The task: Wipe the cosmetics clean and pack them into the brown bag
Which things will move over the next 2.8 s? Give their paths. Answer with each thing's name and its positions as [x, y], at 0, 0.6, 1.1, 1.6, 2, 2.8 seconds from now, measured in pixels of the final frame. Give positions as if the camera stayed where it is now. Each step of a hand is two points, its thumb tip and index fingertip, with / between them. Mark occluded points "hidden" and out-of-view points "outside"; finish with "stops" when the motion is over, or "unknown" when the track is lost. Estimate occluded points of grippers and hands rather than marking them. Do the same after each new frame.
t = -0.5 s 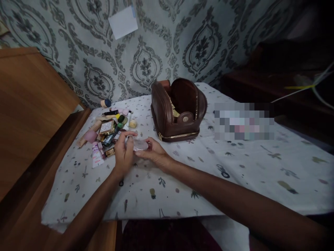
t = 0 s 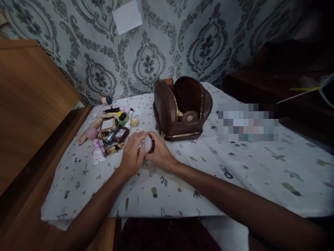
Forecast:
round pink cosmetic jar with metallic rim: [149, 144] [139, 162] [147, 152] [146, 151] [144, 149] [144, 150]
white cleaning wipe: [143, 144] [133, 148] [144, 154] [142, 149] [137, 149] [134, 151]
left hand: [143, 144]/[149, 137] [131, 133]/[136, 134] [148, 157]/[152, 144] [143, 152]/[147, 138] [144, 155]/[142, 141] [134, 159]/[133, 141]
right hand: [140, 153]/[142, 136] [136, 172]/[136, 157] [139, 161]/[138, 151] [137, 161]/[138, 145] [140, 157]/[140, 141] [136, 160]/[140, 142]

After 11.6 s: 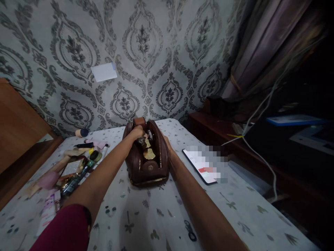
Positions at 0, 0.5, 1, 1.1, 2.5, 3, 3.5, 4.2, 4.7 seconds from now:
white cleaning wipe: hidden hidden hidden [138, 165] [64, 175] [74, 214] [88, 206] [84, 206] [84, 214]
square gold compact with glitter lid: [72, 169] [72, 169] [72, 169] [72, 169] [61, 177] [93, 207] [98, 206] [97, 207] [99, 210]

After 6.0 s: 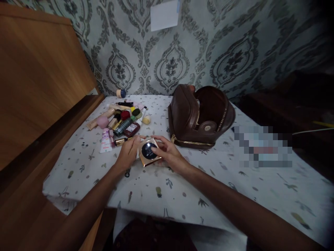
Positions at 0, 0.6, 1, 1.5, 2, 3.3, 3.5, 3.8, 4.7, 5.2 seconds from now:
white cleaning wipe: [139, 148] [141, 140] [143, 144] [138, 144] [141, 143] [135, 141] [142, 146] [141, 149] [146, 145] [154, 151]
square gold compact with glitter lid: [149, 151] [153, 147] [155, 143] [150, 141] [151, 143] [152, 142] [154, 141] [152, 143] [153, 150] [153, 150]
left hand: [141, 136]/[147, 140] [147, 141]/[146, 133] [152, 147]/[150, 134] [144, 139]/[145, 131] [153, 156]/[142, 125] [140, 138]/[139, 136] [139, 140]/[141, 140] [140, 139]/[143, 143] [146, 149]/[152, 139] [149, 152]/[159, 155]
right hand: [151, 147]/[150, 138] [154, 143]/[155, 138] [158, 138]/[160, 137] [156, 141]/[156, 136] [153, 145]/[153, 135] [152, 149]/[152, 132] [152, 148]/[155, 131] [151, 156]/[155, 133] [146, 162]/[151, 140] [147, 162]/[151, 140]

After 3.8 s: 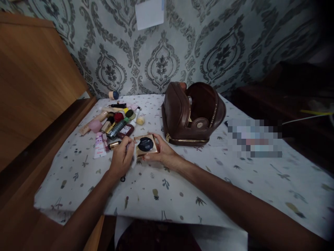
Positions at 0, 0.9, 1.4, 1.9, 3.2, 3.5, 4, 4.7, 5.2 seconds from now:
white cleaning wipe: [134, 152] [139, 148] [148, 153] [136, 159] [133, 152] [132, 152] [134, 151] [143, 150] [146, 148]
square gold compact with glitter lid: [146, 145] [147, 151] [147, 152] [145, 151] [144, 151] [144, 151] [145, 150] [148, 151] [149, 151]
left hand: [133, 142]/[136, 146] [139, 151]/[145, 141] [142, 155]/[152, 157] [132, 157]/[135, 167] [134, 148]/[135, 150] [135, 150]/[135, 150] [137, 148]/[138, 147] [141, 143]/[147, 140] [150, 152]/[149, 153]
right hand: [144, 159]/[148, 134] [140, 165]/[144, 141] [141, 165]/[145, 142] [142, 166]/[144, 142] [140, 164]/[144, 141] [140, 164]/[144, 141] [141, 164]/[144, 141] [142, 163]/[145, 145] [145, 161]/[145, 144]

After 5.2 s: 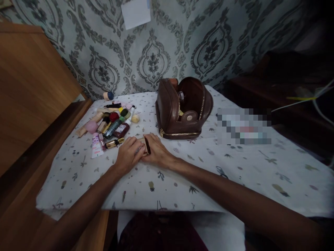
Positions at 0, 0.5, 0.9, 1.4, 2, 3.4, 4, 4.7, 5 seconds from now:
white cleaning wipe: [141, 144] [125, 144] [122, 143] [130, 147] [138, 148] [126, 164] [146, 164] [138, 157] [143, 152]
square gold compact with glitter lid: [144, 147] [138, 148] [139, 141] [137, 154] [141, 156] [137, 157] [137, 155] [142, 156] [145, 155]
left hand: [144, 147]/[144, 149] [129, 138]/[126, 149] [120, 132]/[125, 141] [130, 138]/[132, 144] [138, 146]/[142, 144] [127, 162]/[131, 159] [143, 169]/[149, 166] [136, 154]/[139, 152] [142, 149]/[143, 148]
right hand: [141, 156]/[140, 141] [138, 158]/[136, 142] [142, 131]/[135, 144] [138, 159]/[139, 146] [144, 167]/[141, 148] [143, 170]/[144, 152] [145, 165]/[143, 150] [143, 168]/[143, 152] [143, 169]/[143, 149]

